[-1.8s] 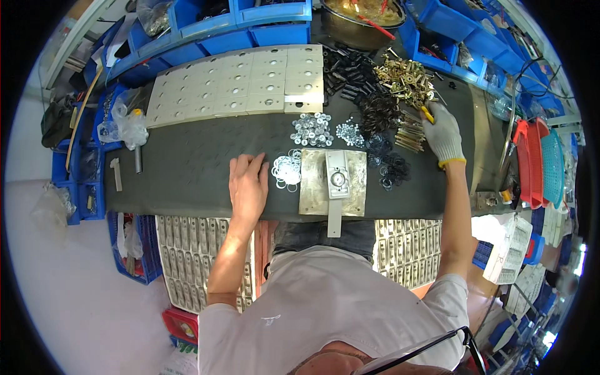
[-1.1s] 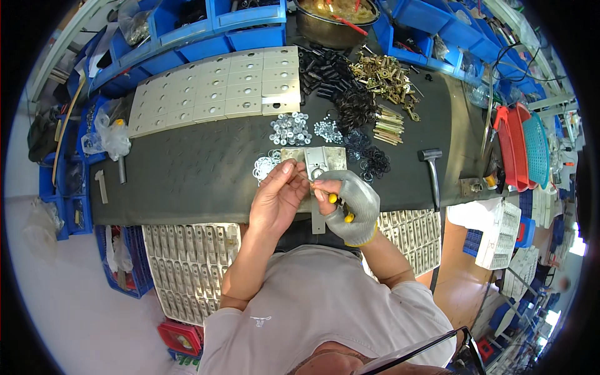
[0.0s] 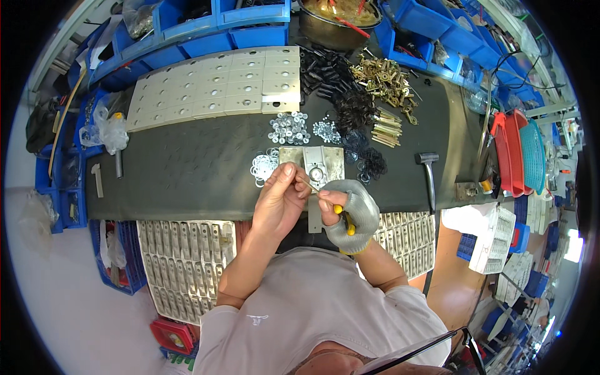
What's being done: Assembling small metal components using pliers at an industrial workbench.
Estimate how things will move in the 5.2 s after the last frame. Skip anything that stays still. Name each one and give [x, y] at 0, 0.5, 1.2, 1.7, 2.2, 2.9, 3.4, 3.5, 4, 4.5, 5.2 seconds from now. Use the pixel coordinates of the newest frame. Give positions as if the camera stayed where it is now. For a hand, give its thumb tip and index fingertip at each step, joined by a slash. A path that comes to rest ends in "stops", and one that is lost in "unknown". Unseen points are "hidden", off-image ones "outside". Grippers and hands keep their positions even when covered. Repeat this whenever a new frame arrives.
yellow-handled pliers: [344, 217] [344, 215] [329, 216] [317, 185] [369, 182] [369, 185] [370, 187] [371, 187] [362, 177] [352, 172] [341, 168]
small brass lock part: [311, 186] [313, 187] [307, 183] hidden hidden [348, 176] [346, 177] [347, 178] [340, 169] [325, 167] [321, 168]
thin white washer: hidden hidden hidden hidden hidden [259, 183] [317, 172] stops
left hand: [286, 169]/[294, 171] [285, 164]/[295, 164] [290, 166]/[305, 160] [306, 175]/[309, 167] [283, 182]/[284, 168] [261, 187]/[254, 180] [313, 174]/[315, 166] [312, 172]/[313, 164] [311, 178]/[312, 167] [315, 179]/[314, 167] [316, 181]/[296, 143]
right hand: [315, 200]/[321, 192] [319, 200]/[325, 193] [310, 205]/[311, 189] [306, 188]/[311, 175] [352, 179]/[354, 170] [350, 179]/[352, 175] [352, 180]/[353, 176] [353, 181]/[354, 177] [346, 171]/[349, 166] [335, 167]/[338, 161] [328, 168]/[330, 161]

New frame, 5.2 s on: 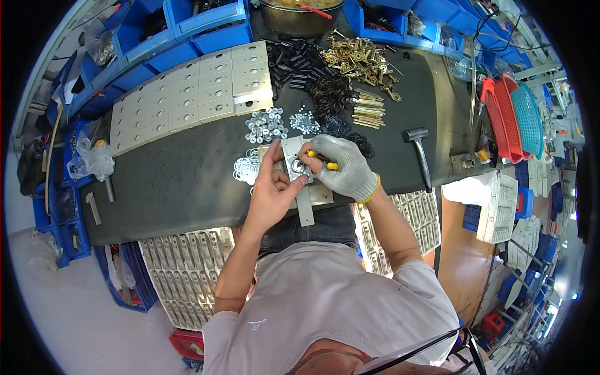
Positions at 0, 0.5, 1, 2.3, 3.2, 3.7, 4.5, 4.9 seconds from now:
yellow-handled pliers: [322, 159] [311, 171] [301, 169] [316, 166] [320, 173] [307, 135] [305, 125] [342, 168]
left hand: [300, 176]/[274, 140] [298, 174]/[281, 136] [293, 174]/[279, 138] [305, 176]/[285, 136] [305, 173]/[299, 148] [305, 171]/[300, 152] [306, 171]/[300, 153] [311, 183]/[300, 146]
right hand: [309, 161]/[309, 154] [303, 172]/[308, 161] [299, 175]/[306, 158] [314, 166]/[311, 152] [315, 178]/[306, 161] [323, 117]/[302, 150] [315, 110]/[301, 142] [363, 165]/[324, 177]

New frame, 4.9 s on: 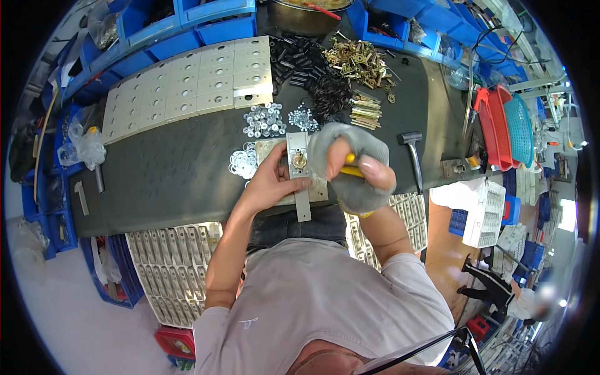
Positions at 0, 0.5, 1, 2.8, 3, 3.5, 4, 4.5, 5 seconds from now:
yellow-handled pliers: [351, 165] [380, 194] [381, 167] [414, 151] [435, 185] [396, 185] [359, 172] [390, 186] [415, 156]
small steel hammer: [413, 155] [413, 155] [413, 155] [406, 145] [419, 174] [374, 167] [337, 159] [371, 168] [410, 150]
cylindrical steel punch: [99, 178] [99, 178] [99, 178] [252, 171] [304, 158] [307, 157] [306, 156] [302, 160] [223, 189]
left hand: [308, 180]/[298, 143] [309, 181]/[283, 130] [311, 179]/[283, 133] [251, 175]/[252, 152] [298, 167]/[308, 149] [303, 167]/[311, 148] [302, 170]/[307, 154] [302, 172]/[306, 150] [232, 193]/[219, 195]
right hand: [374, 162]/[330, 173] [398, 192]/[345, 199] [423, 163]/[352, 170] [405, 153]/[408, 145] [414, 179]/[410, 155] [370, 180]/[367, 159] [333, 175]/[339, 160] [355, 175]/[364, 169] [405, 154]/[414, 152]

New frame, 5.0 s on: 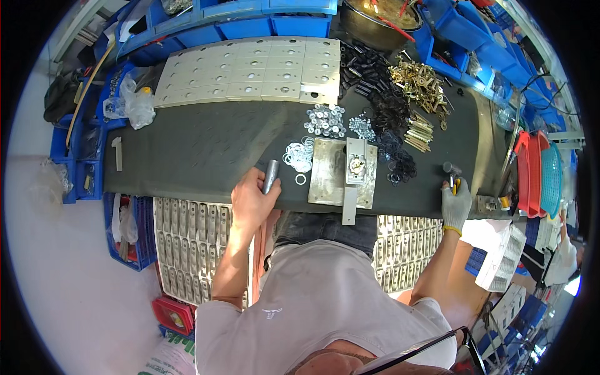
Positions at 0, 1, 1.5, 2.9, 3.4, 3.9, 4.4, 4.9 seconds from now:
yellow-handled pliers: [455, 185] [420, 158] [421, 169] [403, 174] [405, 154] [407, 168] [399, 169] [383, 147]
black retaining ring: hidden hidden hidden [384, 181] [384, 181] [385, 178] [397, 187] [362, 164]
left hand: [278, 182]/[265, 181] [358, 180]/[346, 149] [356, 177]/[344, 156] [339, 171]/[343, 152] [334, 170]/[342, 155] [334, 171]/[342, 156] [337, 173]/[342, 153] [340, 170]/[346, 155]
right hand: [446, 181]/[454, 181] [446, 151]/[434, 149] [454, 169]/[438, 154] [432, 171]/[407, 156] [429, 138]/[398, 130] [435, 166]/[409, 148] [415, 174]/[397, 171] [408, 158]/[380, 148]

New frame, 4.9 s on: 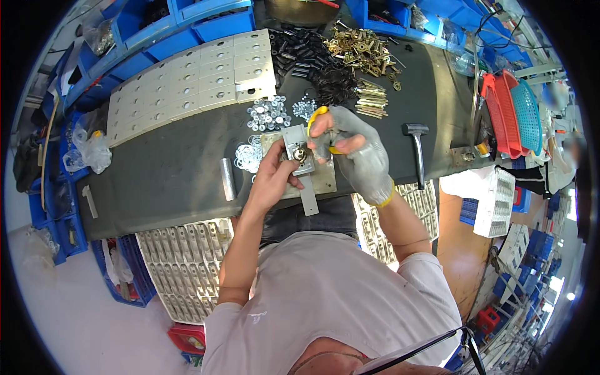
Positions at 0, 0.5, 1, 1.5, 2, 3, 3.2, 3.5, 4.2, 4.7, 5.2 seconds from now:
yellow-handled pliers: [319, 129] [304, 139] [346, 151] [360, 144] [293, 123] [432, 153] [419, 146] [433, 156] [434, 193] [456, 221] [416, 137]
small steel hammer: [418, 147] [418, 147] [418, 147] [418, 147] [418, 147] [417, 146] [416, 141] [423, 147] [408, 156] [451, 173] [410, 130]
cylindrical steel punch: [228, 179] [228, 179] [228, 179] [228, 179] [228, 179] [227, 173] [240, 165] [292, 146] [300, 148] [305, 149] [220, 171]
left hand: [294, 162]/[297, 144] [295, 163]/[296, 142] [295, 161]/[298, 144] [293, 161]/[296, 144] [297, 160]/[297, 142] [232, 176]/[221, 170] [244, 168]/[238, 158] [295, 158]/[294, 135] [304, 163]/[304, 141] [305, 163]/[305, 141] [232, 170]/[222, 169]
right hand: [349, 134]/[319, 131] [322, 144]/[294, 146] [376, 156]/[332, 143] [372, 115]/[326, 150] [291, 107]/[290, 141] [422, 156]/[434, 143] [414, 152]/[424, 141] [416, 152]/[415, 150] [394, 166]/[392, 147] [376, 184]/[374, 153] [404, 134]/[411, 132]

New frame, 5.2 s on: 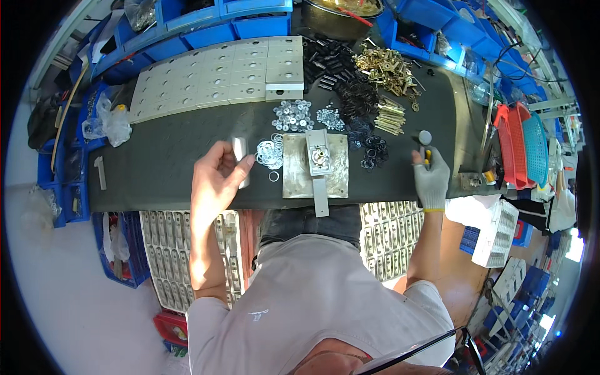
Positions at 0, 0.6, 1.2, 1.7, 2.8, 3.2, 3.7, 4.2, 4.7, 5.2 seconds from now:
yellow-handled pliers: [427, 157] [434, 148] [376, 133] [348, 132] [333, 127] [329, 130] [436, 116] [447, 150] stops
cylindrical steel punch: [241, 160] [245, 177] [245, 177] [245, 177] [245, 177] [245, 177] [245, 177] [245, 177] [245, 177] hidden
gray metal lock body with handle: [319, 162] [319, 162] [319, 160] [317, 161] [316, 164] [317, 167] [307, 164] [323, 148] [300, 155] [287, 143]
small brass lock part: [319, 156] [319, 156] [319, 157] [318, 157] [317, 161] [301, 158] [281, 156] [297, 145] [270, 165] hidden
left hand: [253, 161]/[243, 159] [303, 176]/[280, 151] [333, 171]/[294, 133] [329, 172]/[295, 135] [328, 181]/[306, 153] [329, 177]/[313, 151] [301, 164]/[299, 148] [324, 152]/[322, 128] [290, 159]/[293, 136] [258, 137]/[285, 134]
right hand: [417, 152]/[424, 151] [421, 144]/[447, 142] [409, 136]/[370, 101] [373, 127]/[332, 100] [345, 140]/[312, 110] [343, 134]/[312, 133] [425, 119]/[438, 111] [331, 157]/[310, 176] [312, 170]/[297, 161] [293, 161]/[301, 149]

